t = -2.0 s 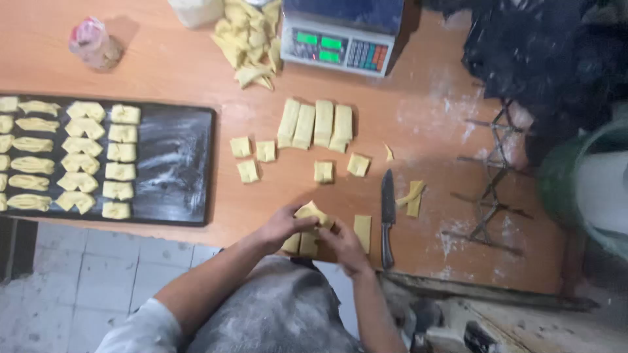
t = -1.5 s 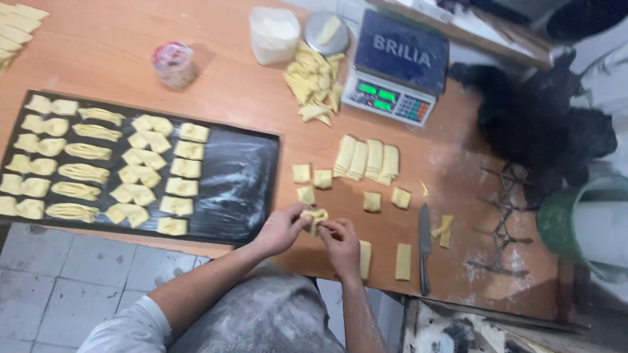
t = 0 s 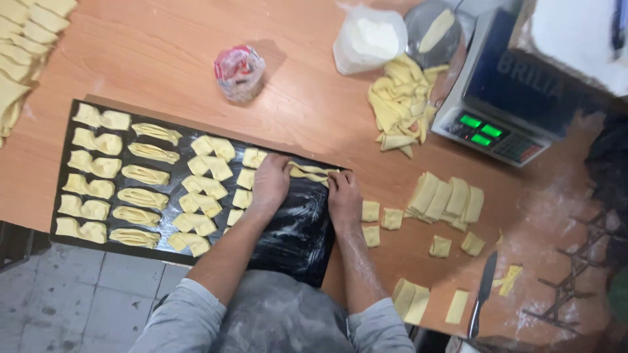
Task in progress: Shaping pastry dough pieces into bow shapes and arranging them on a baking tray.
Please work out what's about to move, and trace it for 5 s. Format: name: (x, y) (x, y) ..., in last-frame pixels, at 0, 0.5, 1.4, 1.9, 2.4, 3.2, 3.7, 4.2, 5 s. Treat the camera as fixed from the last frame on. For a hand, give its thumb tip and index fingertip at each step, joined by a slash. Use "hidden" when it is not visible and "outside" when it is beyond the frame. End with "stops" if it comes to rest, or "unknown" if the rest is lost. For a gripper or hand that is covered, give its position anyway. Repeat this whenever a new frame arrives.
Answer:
slit pastry dough piece: (370, 211) (356, 219) (327, 238) (313, 240) (328, 264) (305, 214) (313, 199) stops
slit pastry dough piece: (371, 235) (371, 235) (371, 235) (371, 235) (371, 235) (371, 235) (371, 235) (376, 246) (306, 252)
left hand: (290, 165)/(289, 158) (286, 171)/(294, 158) (316, 235)/(315, 226) (312, 243)/(316, 224) (311, 273)/(322, 263) (282, 201)/(281, 193) (290, 194)/(291, 183) (297, 215)/(299, 207) (302, 254)/(303, 241)
right hand: (329, 178)/(331, 173) (361, 199)/(362, 185) (344, 243)/(353, 230) (326, 252)/(328, 241) (335, 250)/(330, 234) (333, 220)/(335, 213) (333, 203)/(334, 196) (376, 249)/(385, 241) (320, 256)/(323, 240)

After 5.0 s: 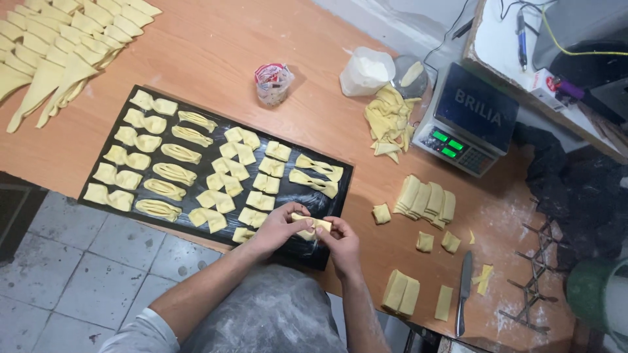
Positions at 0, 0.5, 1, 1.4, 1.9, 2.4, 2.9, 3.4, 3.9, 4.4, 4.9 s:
slit pastry dough piece: (310, 226) (317, 238) (312, 231) (303, 210) (302, 204) (307, 204) (311, 196) stops
slit pastry dough piece: (382, 214) (382, 214) (382, 214) (382, 214) (382, 214) (377, 223) (329, 228) (326, 242) (337, 235) (358, 248) (342, 254)
left hand: (309, 222)/(308, 214) (310, 237)/(319, 229) (302, 219)/(308, 216) (285, 202)/(286, 199) (285, 198)/(290, 187) (285, 199)/(290, 192) (323, 230)/(327, 230) (317, 223)/(318, 226) (332, 237)/(331, 226) (346, 272)/(365, 258) (328, 250)/(334, 246)
right hand: (321, 230)/(323, 219) (318, 240)/(320, 218) (324, 247)/(322, 231) (326, 215)/(327, 211) (325, 210)/(325, 200) (372, 229)/(381, 226) (341, 237)/(340, 232) (339, 243)/(341, 242) (344, 243)/(349, 241) (349, 243)/(352, 231) (347, 257)/(351, 252)

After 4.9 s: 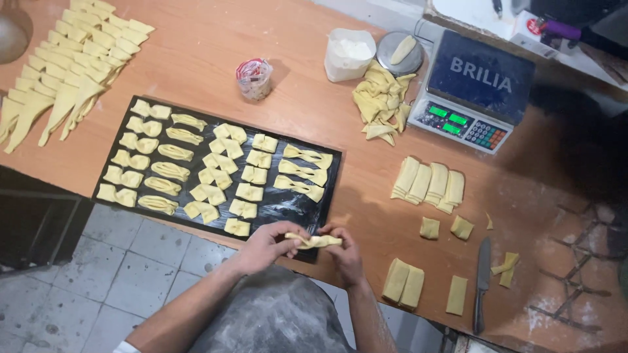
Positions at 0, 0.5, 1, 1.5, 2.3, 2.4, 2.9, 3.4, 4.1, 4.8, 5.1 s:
slit pastry dough piece: (314, 241) (289, 231) (285, 205) stops
slit pastry dough piece: (430, 228) (430, 228) (430, 228) (430, 228) (378, 235) (354, 238) (315, 223) (293, 244) (284, 240) (282, 224) (287, 224)
left hand: (297, 237)/(304, 233) (276, 222)/(283, 215) (265, 200)/(267, 194) (265, 199)/(268, 194) (318, 235)/(323, 228) (338, 241)/(344, 219) (310, 220)/(307, 206) (282, 245)/(295, 236) (262, 233)/(271, 233) (266, 216)/(267, 210) (260, 221)/(267, 212)
right hand: (326, 246)/(330, 241) (303, 236)/(304, 224) (306, 210)/(310, 205) (303, 216)/(303, 208) (383, 234)/(383, 228) (361, 236)/(358, 228) (326, 228)/(331, 220) (298, 245)/(308, 231) (309, 243)/(312, 240) (304, 230)/(305, 225) (308, 235)/(309, 227)

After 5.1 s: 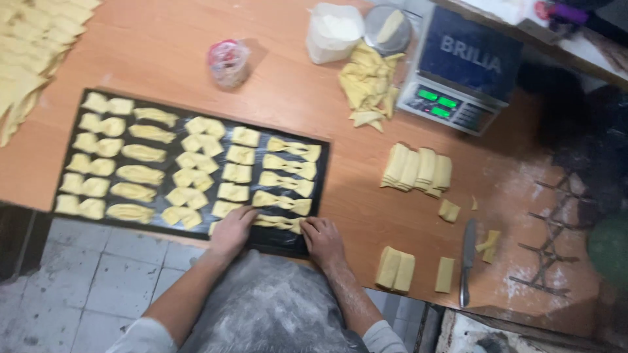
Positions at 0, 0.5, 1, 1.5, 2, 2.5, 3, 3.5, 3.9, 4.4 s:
slit pastry dough piece: (448, 211) (440, 203) (333, 251) (266, 266) (246, 286) (232, 289) (244, 295) (256, 247) (261, 241) (265, 241)
left hand: (250, 223)/(256, 212) (242, 228)/(249, 214) (299, 250)/(299, 231) (270, 264)/(272, 236) (256, 279)/(266, 268) (239, 264)/(247, 254) (230, 280)/(236, 277) (249, 234)/(247, 227) (250, 234)/(247, 228) (245, 233)/(248, 224)
right hand: (303, 231)/(302, 223) (437, 206)/(446, 196) (340, 246)/(334, 235) (289, 263)/(294, 249) (267, 278)/(280, 256) (256, 295)/(257, 273) (279, 295)/(282, 285) (288, 248)/(288, 245) (285, 240)/(287, 235) (287, 243)/(289, 238)

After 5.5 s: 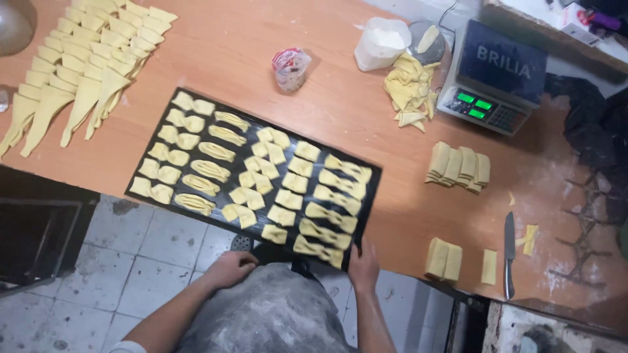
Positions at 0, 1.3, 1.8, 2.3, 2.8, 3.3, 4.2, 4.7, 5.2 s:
black baking tray with pastries: (258, 177) (183, 228) outside outside outside outside hidden hidden hidden
empty black baking tray: hidden hidden hidden hidden hidden hidden (118, 202) (227, 180) (252, 183)
crumpled plastic grease wrapper: (290, 70) (290, 70) (290, 70) (290, 70) (290, 70) (290, 70) (290, 70) (290, 70) (274, 35)
slit pastry dough piece: (347, 169) (263, 197) (39, 197) (49, 154) outside hidden hidden hidden hidden
slit pastry dough piece: (342, 184) (261, 219) (28, 237) (38, 198) outside hidden hidden hidden hidden
slit pastry dough piece: (338, 199) (256, 240) (18, 277) (25, 243) outside hidden hidden hidden hidden
slit pastry dough piece: (331, 217) (243, 262) (5, 318) (5, 293) outside hidden hidden hidden hidden
slit pastry dough piece: (325, 233) (232, 279) (2, 349) outside outside hidden hidden hidden hidden
slit pastry dough piece: (319, 252) hidden outside outside outside hidden hidden hidden hidden
left hand: (253, 266)/(256, 263) (80, 314)/(97, 294) outside outside outside outside outside (130, 190)/(144, 194) (176, 207)/(177, 212)

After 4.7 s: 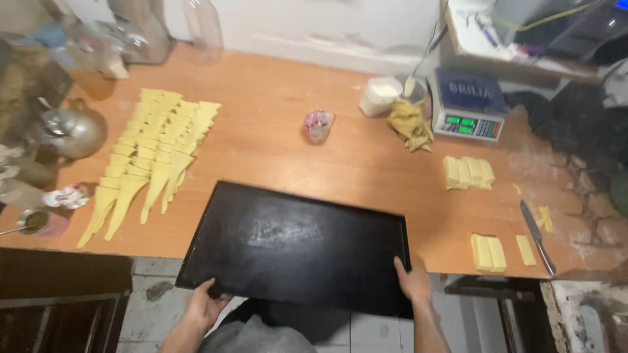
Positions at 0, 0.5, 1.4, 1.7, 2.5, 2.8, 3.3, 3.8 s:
empty black baking tray: (299, 249) (307, 248) (322, 218) stops
crumpled plastic grease wrapper: (318, 126) (313, 98) (390, 218) (395, 252) (368, 198) (395, 243) (358, 232) (326, 256)
left hand: (210, 281)/(219, 282) (244, 288)/(242, 293) (240, 215)/(228, 216) (237, 215)/(230, 210) (236, 226)/(229, 224) (234, 225)/(228, 223) (233, 224)/(226, 223) (234, 222)/(227, 213)
right hand: (394, 260)/(409, 269) (318, 149)/(322, 137) (389, 253)/(389, 244) (398, 278)/(399, 269) (368, 224)/(374, 225) (381, 266)/(379, 267) (360, 255)/(359, 250) (341, 278)/(339, 276)

